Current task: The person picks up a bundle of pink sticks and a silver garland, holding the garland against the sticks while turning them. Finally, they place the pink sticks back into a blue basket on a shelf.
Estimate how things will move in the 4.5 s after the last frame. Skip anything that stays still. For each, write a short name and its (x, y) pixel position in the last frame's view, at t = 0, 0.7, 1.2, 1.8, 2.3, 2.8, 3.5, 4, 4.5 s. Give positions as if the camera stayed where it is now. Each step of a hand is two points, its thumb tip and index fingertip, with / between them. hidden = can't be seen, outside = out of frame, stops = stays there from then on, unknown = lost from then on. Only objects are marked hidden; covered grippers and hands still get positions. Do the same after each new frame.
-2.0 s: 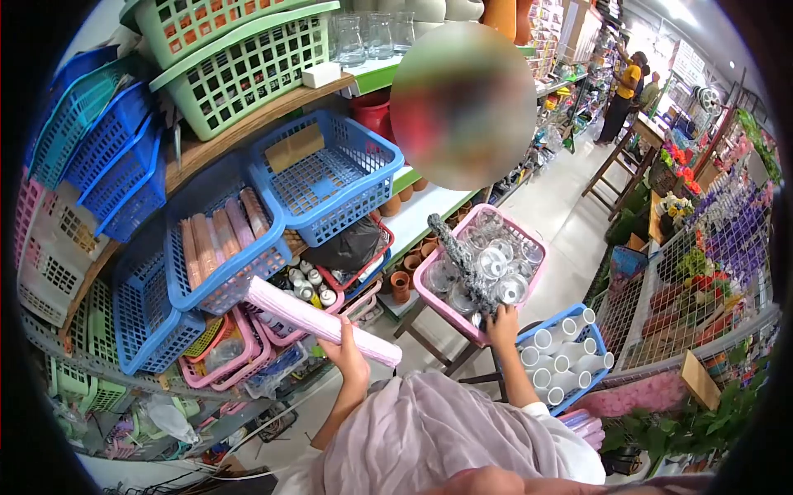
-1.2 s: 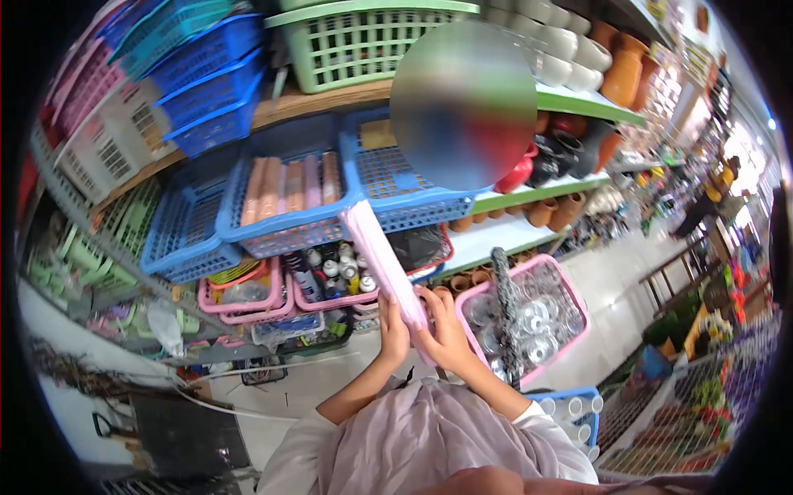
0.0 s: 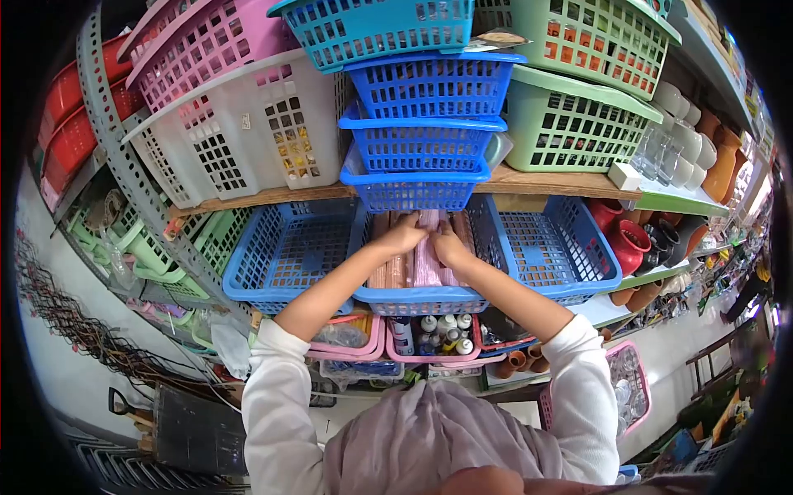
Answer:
left hand: (434, 224)/(433, 213) (407, 266)/(412, 242) (404, 273)/(408, 257) (460, 311)/(472, 277) (552, 489)/(574, 480) outside outside outside outside
right hand: (429, 234)/(432, 225) (419, 272)/(419, 267) (427, 284)/(427, 279) (457, 310)/(468, 280) (549, 488)/(568, 478) outside outside outside outside

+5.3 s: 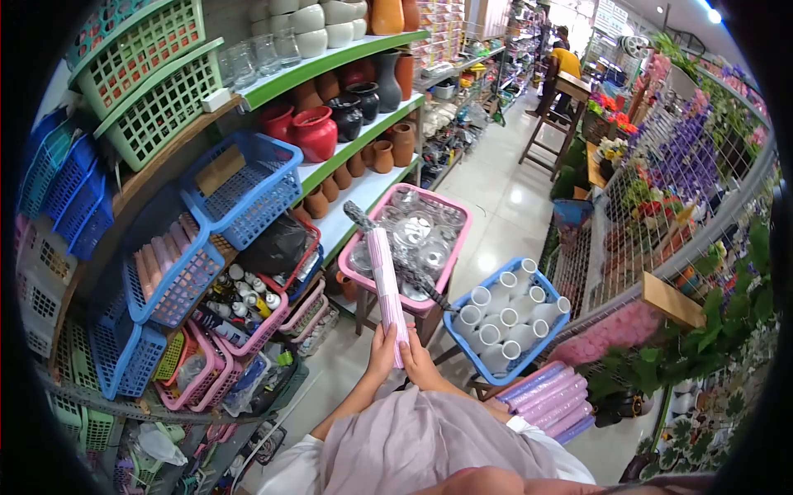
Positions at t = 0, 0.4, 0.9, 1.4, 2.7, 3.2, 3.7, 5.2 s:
bundle of pink sticks: (387, 293) (338, 258) (323, 248) (302, 255) (289, 369) (250, 378) (199, 363) (181, 375)
silver garland duster: (401, 261) (401, 261) (391, 249) (371, 227) (271, 321) (241, 342) (218, 365) (183, 330)
left hand: (392, 324)/(400, 321) (335, 283)/(344, 281) (316, 268)/(323, 268) (290, 278)/(299, 273) (281, 409)/(294, 389) (243, 416)/(256, 399) (192, 400)/(213, 388) (192, 416)/(174, 392)
right hand: (402, 342)/(403, 327) (395, 287)/(401, 281) (422, 295)/(432, 283) (409, 278)/(419, 274) (362, 332)/(367, 319) (308, 328)/(312, 315) (268, 355)/(270, 340) (225, 338)/(222, 325)

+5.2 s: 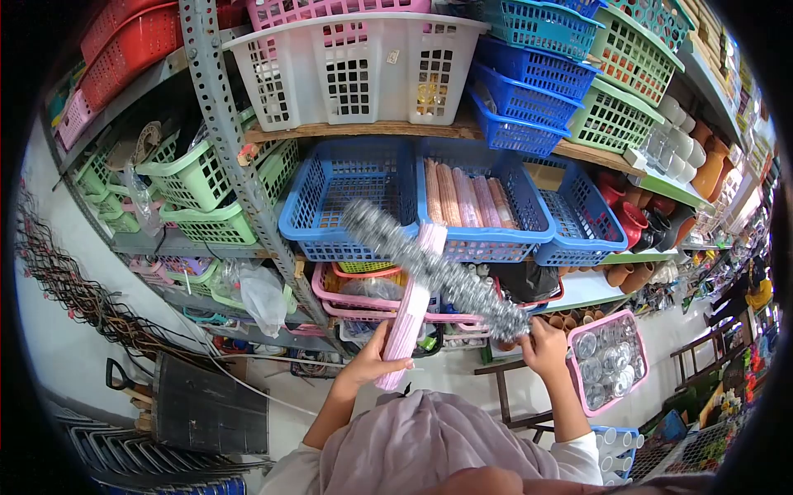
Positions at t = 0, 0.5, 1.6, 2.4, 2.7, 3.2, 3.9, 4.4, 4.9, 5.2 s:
bundle of pink sticks: (413, 306) (413, 311) (410, 283) (463, 335) (485, 363) (497, 371) (513, 354) (501, 351) stops
silver garland duster: (439, 270) (441, 272) (402, 367) (468, 326) (480, 332) (500, 330) (526, 307) (483, 394) (493, 403) (495, 397)
left hand: (409, 357)/(404, 318) (413, 367)/(413, 335) (386, 308)/(421, 316) (446, 354)/(475, 371) (471, 385)/(485, 383) (494, 406)/(488, 380) (503, 398)/(484, 376) (485, 376)/(507, 374) (480, 369)/(498, 370) (460, 368)/(503, 357)
right hand: (523, 334)/(531, 323) (528, 329)/(536, 313) (503, 373)/(509, 358) (559, 370)/(565, 357) (571, 370)/(578, 356) (591, 371)/(598, 355) (595, 372)/(601, 357) (578, 409)/(582, 394) (587, 415)/(594, 401) (585, 413)/(591, 399)

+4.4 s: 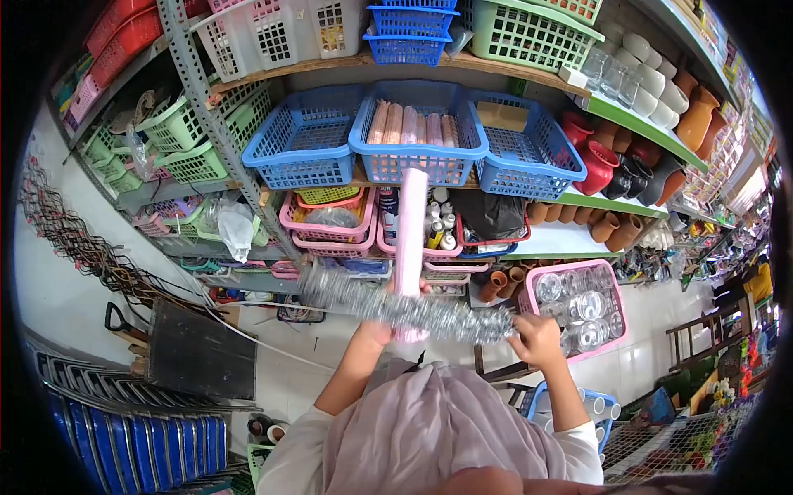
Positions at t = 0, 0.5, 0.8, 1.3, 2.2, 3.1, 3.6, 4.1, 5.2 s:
bundle of pink sticks: (410, 254) (401, 251) (402, 250) (444, 270) (505, 296) (490, 225) (455, 129) (436, 118) (427, 141)
silver garland duster: (409, 311) (421, 322) (422, 315) (431, 297) (562, 300) (565, 299) (565, 299) hidden hidden
left hand: (393, 278)/(419, 280) (388, 270)/(411, 277) (363, 263)/(413, 260) (377, 287)/(431, 276) (490, 321)/(495, 302) (489, 251)/(496, 241) (449, 124)/(456, 127) (435, 101)/(436, 104) (426, 138)/(415, 135)
right hand: (508, 338)/(514, 321) (522, 349)/(531, 334) (519, 346)/(526, 329) (525, 337)/(532, 321) (556, 352)/(567, 353) (470, 305)/(482, 287) (456, 178)/(457, 177) (426, 117)/(428, 130) (417, 157)/(423, 165)

